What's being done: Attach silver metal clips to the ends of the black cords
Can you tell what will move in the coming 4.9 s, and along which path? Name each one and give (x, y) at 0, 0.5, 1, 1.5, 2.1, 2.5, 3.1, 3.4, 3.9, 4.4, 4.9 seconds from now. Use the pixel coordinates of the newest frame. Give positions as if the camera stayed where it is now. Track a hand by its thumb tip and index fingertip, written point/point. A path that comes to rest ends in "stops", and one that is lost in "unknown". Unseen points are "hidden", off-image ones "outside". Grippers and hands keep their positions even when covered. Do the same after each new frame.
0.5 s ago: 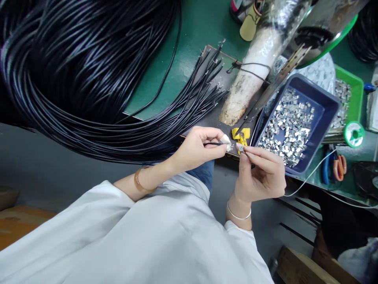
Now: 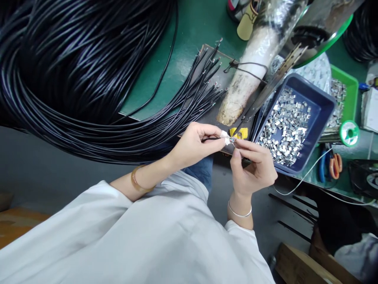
black cord: (213, 138) (215, 136) (215, 137) (214, 137) (213, 138) (215, 136) (210, 146) (209, 150) (207, 143) (214, 138) (211, 140)
silver metal clip: (233, 140) (236, 136) (236, 137) (236, 138) (236, 138) (235, 134) (235, 145) (231, 147) (234, 141) (236, 137) (235, 141)
left hand: (229, 143)/(227, 147) (233, 143)/(232, 140) (230, 140)/(232, 141) (228, 142)/(228, 143) (229, 143)/(229, 144) (230, 137)/(230, 140) (225, 149)/(224, 154) (224, 153)/(222, 157) (227, 146)/(226, 147) (232, 138)/(230, 141) (229, 141)/(231, 144)
right hand: (234, 149)/(236, 152) (235, 145)/(236, 143) (234, 144)/(236, 142) (233, 147)/(236, 146) (233, 147)/(236, 147) (234, 142)/(236, 137) (252, 153)/(256, 147) (229, 152)/(229, 152) (265, 156)/(277, 153) (233, 143)/(236, 142) (231, 145)/(234, 148)

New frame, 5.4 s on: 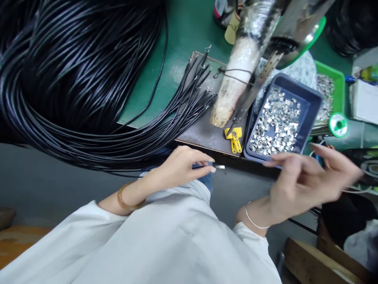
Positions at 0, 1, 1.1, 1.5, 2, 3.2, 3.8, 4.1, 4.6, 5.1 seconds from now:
black cord: hidden hidden (187, 136) (217, 160) (205, 150) (209, 153) (206, 145) (206, 142) (208, 138) (208, 142)
silver metal clip: hidden hidden hidden hidden (228, 147) (226, 149) (230, 148) (228, 144) (231, 139) (236, 144)
right hand: (300, 161)/(319, 152) (281, 136)/(280, 139) (281, 137)/(281, 140) (284, 143)/(281, 148) (233, 152)/(232, 152) (228, 154)/(227, 154) (235, 155)/(236, 154) (230, 152)/(232, 154) (230, 147)/(230, 145) (234, 151)/(236, 152)

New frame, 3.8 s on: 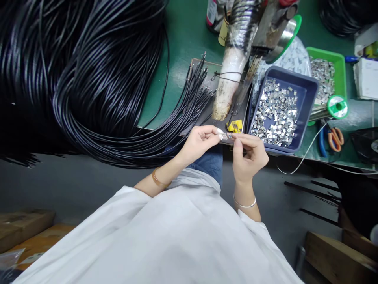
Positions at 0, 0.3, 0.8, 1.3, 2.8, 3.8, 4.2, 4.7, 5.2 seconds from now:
silver metal clip: (230, 136) (229, 133) (231, 129) (235, 133) (230, 128) (229, 130) (228, 128) (230, 134) (229, 139)
left hand: (228, 137)/(224, 139) (229, 133)/(226, 136) (227, 133)/(226, 132) (227, 136)/(226, 137) (227, 133)/(226, 131) (227, 133)/(226, 132) (226, 133)/(227, 132) (227, 139)/(228, 138) (223, 139)/(226, 145)
right hand: (236, 142)/(236, 141) (231, 141)/(232, 141) (231, 137)/(231, 134) (234, 139)/(236, 139) (230, 135)/(231, 136) (228, 136)/(229, 136) (229, 134)/(229, 132) (233, 135)/(234, 135) (228, 145)/(231, 141)

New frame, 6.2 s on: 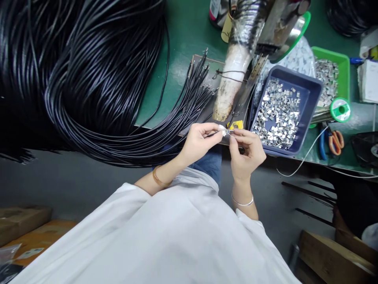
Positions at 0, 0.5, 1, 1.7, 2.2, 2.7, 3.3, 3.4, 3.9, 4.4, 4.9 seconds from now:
black cord: (211, 133) (211, 133) (210, 156) hidden hidden hidden hidden hidden hidden hidden hidden
silver metal clip: (230, 133) (231, 132) (229, 161) hidden hidden hidden hidden hidden hidden hidden hidden
black cord: hidden hidden hidden (175, 104) (215, 144) (211, 141) (212, 145) (211, 146) (209, 139) (209, 135) (211, 132)
silver metal clip: hidden hidden hidden hidden (258, 138) (228, 137) (227, 140) (227, 141) (234, 133) (230, 135) (229, 130)
left hand: (226, 135)/(228, 133) (226, 135)/(228, 132) (222, 158)/(224, 158) (189, 107)/(186, 102) (232, 146)/(234, 145) (229, 144)/(226, 143) (223, 143)/(226, 143) (223, 144)/(225, 145) (229, 141)/(227, 142) (227, 136)/(227, 138) (228, 133)/(226, 136)
right hand: (232, 139)/(234, 138) (229, 138)/(231, 139) (314, 160)/(321, 156) (269, 119)/(275, 121) (267, 133)/(272, 139) (231, 141)/(230, 139) (231, 143)/(228, 142) (230, 143)/(229, 143) (242, 141)/(239, 137) (235, 142)/(235, 141) (230, 139)/(230, 140)

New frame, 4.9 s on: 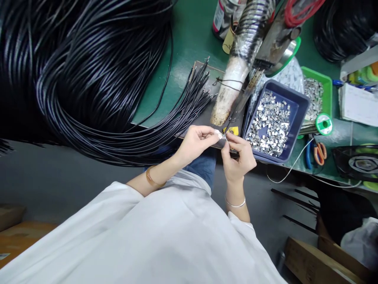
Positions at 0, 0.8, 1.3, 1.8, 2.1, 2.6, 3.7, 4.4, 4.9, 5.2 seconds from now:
black cord: (208, 135) (208, 134) (208, 134) (209, 133) (208, 135) (207, 139) (209, 135) (208, 144) (205, 144) (208, 138)
silver metal clip: (226, 135) (225, 134) (226, 135) (226, 134) (224, 137) (222, 142) (226, 135) (225, 143) (224, 140) (225, 138)
left hand: (224, 138)/(222, 140) (223, 136)/(222, 138) (223, 136)/(223, 136) (224, 137)/(223, 136) (225, 138)/(220, 140) (215, 143)/(216, 143) (223, 138)/(223, 138) (221, 146)/(219, 149) (219, 145)/(222, 142) (221, 139)/(221, 142)

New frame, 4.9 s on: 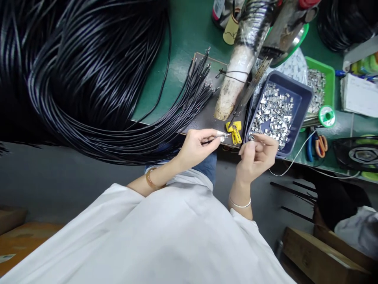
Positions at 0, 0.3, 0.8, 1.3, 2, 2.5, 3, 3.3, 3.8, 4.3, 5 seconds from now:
black cord: (209, 140) (211, 133) (213, 129) (214, 146) hidden hidden hidden hidden hidden hidden hidden
silver metal clip: (228, 135) (230, 133) (231, 130) (230, 150) hidden hidden hidden hidden hidden hidden hidden
black cord: hidden hidden hidden hidden (179, 123) (222, 156) (212, 139) (211, 142) (214, 143) (211, 137) (212, 131)
silver metal clip: hidden hidden hidden hidden hidden hidden (230, 138) (230, 139) (230, 139) (229, 140) (229, 130)
left hand: (223, 140)/(226, 137) (225, 134)/(225, 137) (227, 131)/(227, 133) (225, 150)/(224, 153) (184, 118)/(190, 114) (229, 164)/(231, 160) (229, 143)/(223, 143) (226, 144)/(226, 143) (230, 144)/(224, 149) (229, 143)/(224, 141) (227, 133)/(225, 133)
right hand: (247, 141)/(249, 138) (230, 142)/(232, 141) (231, 138)/(233, 139) (273, 147)/(274, 149) (266, 132)/(267, 134) (278, 126)/(278, 127) (234, 142)/(233, 142) (231, 141)/(229, 141) (231, 143)/(230, 143) (234, 147)/(234, 146) (228, 142)/(229, 142)

